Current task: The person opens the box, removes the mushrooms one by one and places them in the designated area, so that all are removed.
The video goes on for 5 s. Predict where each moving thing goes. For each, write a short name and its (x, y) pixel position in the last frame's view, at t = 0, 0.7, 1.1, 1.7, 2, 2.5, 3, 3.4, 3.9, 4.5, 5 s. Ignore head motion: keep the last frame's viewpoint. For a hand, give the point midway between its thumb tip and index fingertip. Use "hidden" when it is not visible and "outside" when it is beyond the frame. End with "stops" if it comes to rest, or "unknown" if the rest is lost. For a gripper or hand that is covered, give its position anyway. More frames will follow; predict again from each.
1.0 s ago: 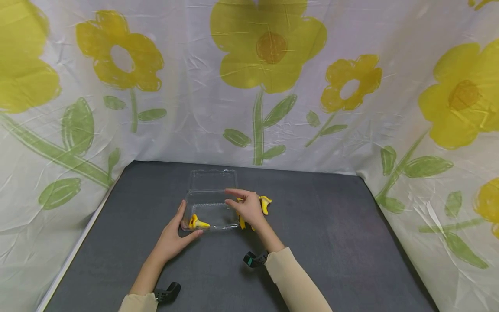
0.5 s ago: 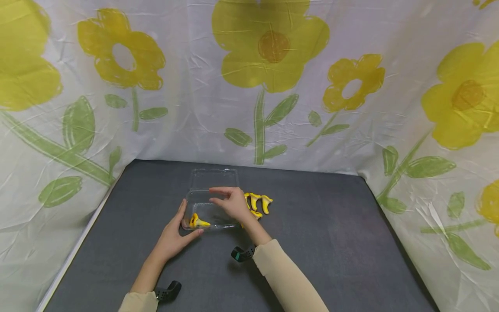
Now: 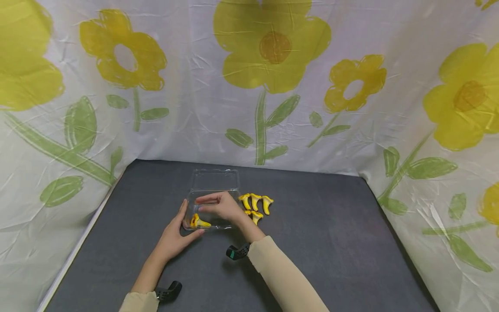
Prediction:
small yellow toy mushroom: (200, 222) (200, 222) (199, 223) (199, 222) (201, 221) (206, 215) (214, 211) (224, 208) (243, 206) (268, 215) (268, 223)
right hand: (194, 205) (191, 217) (191, 218) (192, 217) (195, 213) (202, 207) (212, 204) (222, 200) (243, 199) (267, 208) (267, 215)

